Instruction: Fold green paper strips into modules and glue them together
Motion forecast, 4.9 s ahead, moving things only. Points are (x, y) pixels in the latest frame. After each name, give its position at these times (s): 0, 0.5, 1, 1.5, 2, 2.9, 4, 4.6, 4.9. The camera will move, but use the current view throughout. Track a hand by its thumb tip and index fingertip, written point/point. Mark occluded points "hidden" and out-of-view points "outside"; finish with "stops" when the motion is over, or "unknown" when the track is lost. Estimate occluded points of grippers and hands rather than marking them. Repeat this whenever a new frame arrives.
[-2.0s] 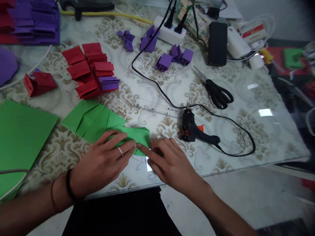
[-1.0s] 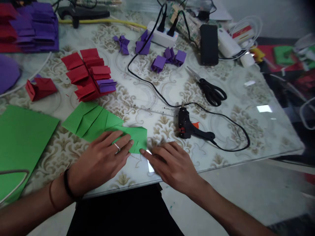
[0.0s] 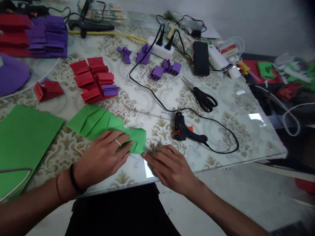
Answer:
folded green paper module: (132, 140) (132, 139) (131, 140) (131, 140) (132, 139) (126, 140) (124, 139) (121, 141) (118, 141)
left hand: (129, 152)/(132, 144) (130, 151)/(134, 144) (125, 143)/(130, 137) (127, 149)/(134, 134) (129, 148)/(133, 136) (123, 143)/(125, 145) (119, 136)/(120, 141) (117, 135)/(118, 142) (106, 125)/(106, 135)
right hand: (152, 161)/(142, 156) (147, 154)/(138, 152) (144, 149)/(136, 148) (134, 152)/(135, 142) (143, 148)/(141, 150) (134, 153)/(130, 154) (131, 154)/(128, 151) (120, 145)/(121, 146) (120, 144)/(123, 149)

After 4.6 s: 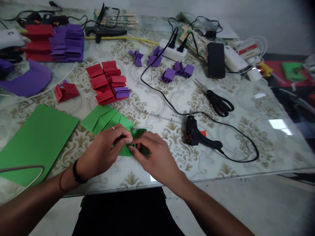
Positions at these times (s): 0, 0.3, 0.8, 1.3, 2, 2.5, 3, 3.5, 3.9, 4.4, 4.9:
folded green paper module: (132, 142) (128, 142) (131, 144) (131, 147) (132, 147) (133, 149) (133, 151) (134, 149) (137, 147) (135, 152) (135, 152)
left hand: (129, 136)/(129, 143) (119, 126)/(118, 135) (128, 138)/(126, 145) (128, 139)/(126, 146) (131, 145)/(129, 151) (132, 149)/(130, 156) (134, 156)/(132, 162) (134, 156)/(132, 163) (136, 151)/(133, 155) (130, 141)/(138, 141) (123, 140)/(145, 125)
right hand: (131, 145)/(131, 147) (130, 144)/(134, 150) (134, 146)/(134, 153) (136, 147)/(135, 153) (138, 149)/(134, 154) (137, 151)/(134, 153) (137, 154)/(136, 160) (141, 152)/(141, 158) (154, 145)/(156, 156) (131, 136)/(125, 149) (132, 127)/(136, 140)

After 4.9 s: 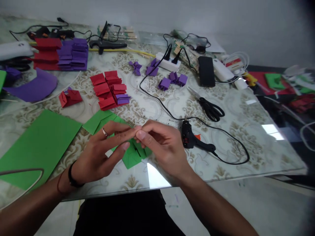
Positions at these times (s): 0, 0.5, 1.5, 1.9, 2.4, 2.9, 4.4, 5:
folded green paper module: (135, 151) (137, 151) (135, 138) (130, 148) (130, 147) (131, 148) (130, 134) (133, 134)
left hand: (125, 142)/(145, 128) (128, 156)/(135, 147) (127, 138)/(121, 145) (128, 138)/(129, 142) (127, 139)/(130, 146) (125, 139)/(129, 140) (125, 138)/(126, 143) (117, 131)/(118, 135)
right hand: (134, 130)/(137, 142) (149, 132)/(154, 138) (148, 135)/(140, 136) (140, 139)/(133, 140) (140, 139)/(133, 141) (143, 138)/(135, 139) (132, 142)/(139, 147) (135, 142)/(142, 151)

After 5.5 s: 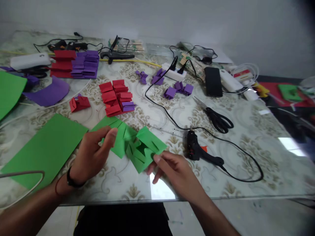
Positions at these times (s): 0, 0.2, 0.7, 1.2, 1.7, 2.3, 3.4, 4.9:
folded green paper module: (145, 148) (146, 158) (146, 157) (147, 161) stops
black hot glue gun with orange trigger: (198, 151) (198, 151) (199, 150) (228, 155) (196, 171) (177, 169) (175, 168) (182, 162)
left hand: (116, 130)/(109, 147) (134, 150)/(135, 147) (144, 174)/(151, 161) (141, 176)/(149, 168) (138, 179)/(155, 177) (138, 180)/(154, 175) stops
right hand: (151, 156)/(149, 170) (177, 169)/(178, 181) (198, 157)/(199, 146) (210, 155)/(215, 157) (180, 170)/(192, 179) (164, 171)/(176, 177) (164, 171)/(177, 176) (173, 163)/(185, 171)

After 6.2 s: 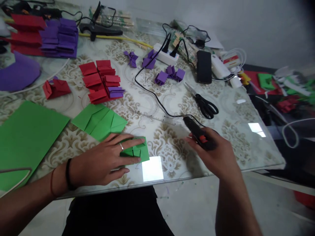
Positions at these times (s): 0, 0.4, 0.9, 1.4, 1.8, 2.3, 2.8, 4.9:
folded green paper module: (135, 149) (135, 149) (133, 154) (131, 156) (130, 123) (110, 125) (110, 127) (113, 126)
left hand: (127, 168)/(142, 162) (128, 168)/(139, 162) (127, 167)/(136, 161) (127, 158)/(132, 143) (119, 130)/(111, 105) (118, 129)/(113, 117) unknown
right hand: (186, 137)/(192, 138) (197, 145)/(201, 125) (138, 146)/(135, 137) (138, 154)/(145, 152) (140, 127)/(151, 128) (115, 132)/(128, 129) (114, 133)/(130, 141) (116, 131)/(125, 139)

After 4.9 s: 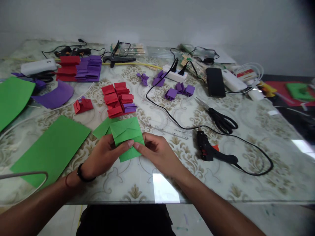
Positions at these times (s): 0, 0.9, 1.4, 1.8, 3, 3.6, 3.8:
left hand: (134, 142)/(135, 143) (127, 136)/(131, 137) (127, 135)/(118, 149) (134, 145)/(130, 152) (130, 145)/(126, 149) (133, 145)/(126, 150) (134, 146)/(126, 154)
right hand: (131, 143)/(138, 151) (133, 142)/(140, 149) (139, 138)/(145, 138) (137, 141)/(134, 141) (138, 140)/(133, 140) (139, 142)/(137, 147) (140, 144)/(138, 150)

